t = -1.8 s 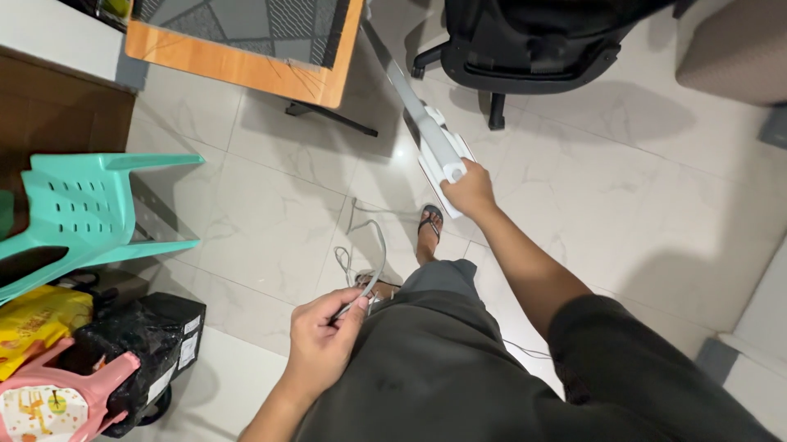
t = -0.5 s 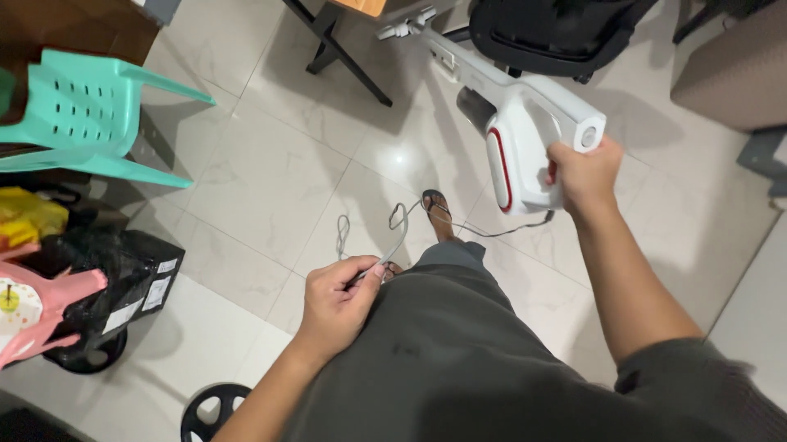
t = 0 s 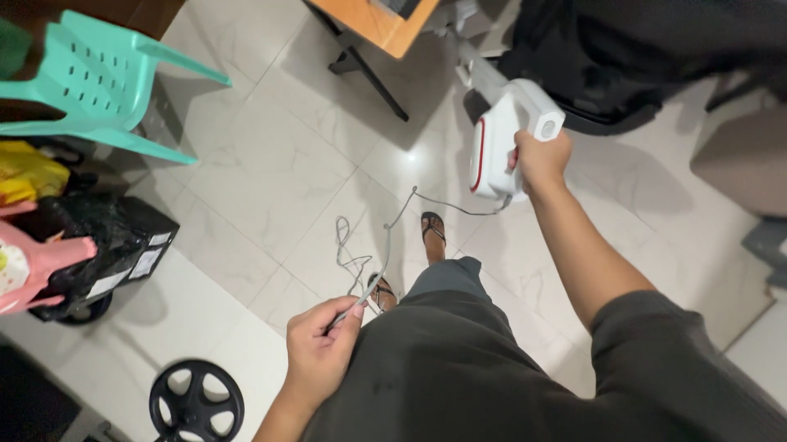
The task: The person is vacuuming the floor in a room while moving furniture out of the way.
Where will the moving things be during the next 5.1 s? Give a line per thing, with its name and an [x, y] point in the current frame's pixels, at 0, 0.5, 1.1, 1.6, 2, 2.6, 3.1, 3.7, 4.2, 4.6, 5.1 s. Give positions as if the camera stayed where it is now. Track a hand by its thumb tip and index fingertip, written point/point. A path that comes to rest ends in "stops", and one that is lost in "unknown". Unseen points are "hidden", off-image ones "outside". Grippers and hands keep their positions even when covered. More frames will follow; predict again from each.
white stick vacuum cleaner: [497, 110] [497, 74] [485, 138] [490, 244] [492, 361] [510, 332] [520, 364] [526, 404] [653, 441] outside [562, 387]
gray power cord: [374, 285] [372, 283] [425, 299] [410, 433] outside outside outside outside [418, 438] outside outside
left hand: [359, 310]/[361, 305] [360, 311]/[360, 308] [410, 316]/[410, 313] outside/[399, 437] outside outside outside outside outside/[449, 439] outside outside
right hand: [518, 136]/[522, 133] [497, 105]/[504, 95] [476, 190]/[481, 180] [499, 294]/[504, 282] [502, 413]/[508, 401] [522, 373]/[528, 366] [534, 412]/[538, 411] outside outside outside [614, 425]/[618, 427]

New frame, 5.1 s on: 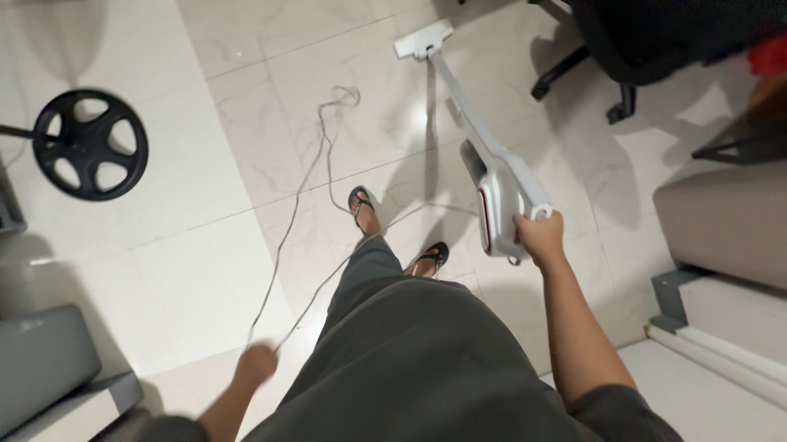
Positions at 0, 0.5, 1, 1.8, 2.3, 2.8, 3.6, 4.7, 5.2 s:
white stick vacuum cleaner: [494, 169] [468, 135] [503, 79] outside outside [226, 77] [228, 13] [140, 144] [73, 72]
gray power cord: [277, 276] [277, 263] [258, 205] [325, 173] [335, 188] [382, 264] [203, 318] [263, 213] [250, 222]
left hand: [279, 353]/[271, 358] [267, 272]/[259, 277] [247, 217]/[253, 222] [368, 164]/[370, 176] [377, 159]/[379, 172] [440, 229]/[449, 229] [223, 324]/[236, 317] [262, 198]/[266, 193] [244, 213]/[252, 206]
right hand: [519, 220]/[521, 225] [511, 189]/[512, 203] [593, 90]/[597, 90] outside outside [260, 14]/[255, 18] outside [68, 80]/[72, 76] outside

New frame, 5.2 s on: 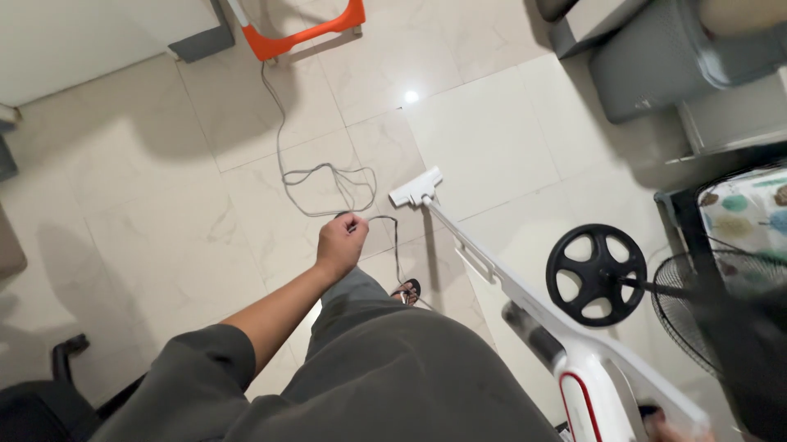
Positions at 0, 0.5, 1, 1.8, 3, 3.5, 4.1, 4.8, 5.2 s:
white stick vacuum cleaner: [563, 338] [407, 114] [405, 120] [362, 140] [455, 176] [513, 206] [525, 84] [612, 298] [582, 49]
gray power cord: [363, 211] [291, 152] [308, 155] [318, 193] [290, 143] [355, 136] [406, 127] [502, 94] outside
left hand: [366, 220]/[364, 227] [269, 163]/[273, 172] [309, 170]/[307, 179] [324, 228]/[325, 235] [298, 167]/[297, 177] [358, 146]/[355, 155] [397, 141]/[393, 150] [497, 91]/[489, 100] outside/[462, 5]
right hand: [631, 387]/[631, 384] [452, 149]/[454, 154] [447, 149]/[449, 152] [405, 174]/[410, 180] [525, 216]/[530, 222] [546, 267]/[544, 276] [536, 126]/[544, 133] [683, 377]/[683, 372] [619, 91]/[618, 94]

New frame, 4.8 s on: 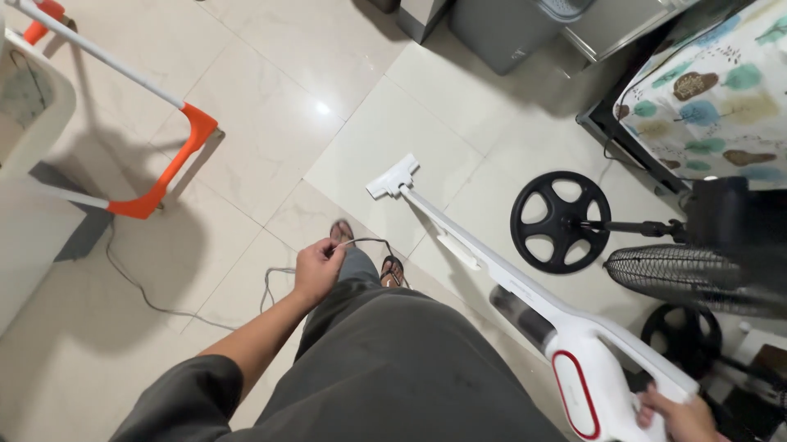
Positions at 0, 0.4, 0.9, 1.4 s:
white stick vacuum cleaner: [559, 325] [406, 132] outside [508, 121]
gray power cord: [350, 242] [269, 152] [210, 81] [319, 98]
left hand: [343, 247]/[342, 252] [261, 170]/[264, 179] [209, 89]/[216, 99] [304, 111]/[307, 119]
right hand: [644, 393]/[643, 382] [458, 168]/[459, 170] outside [587, 144]/[588, 144]

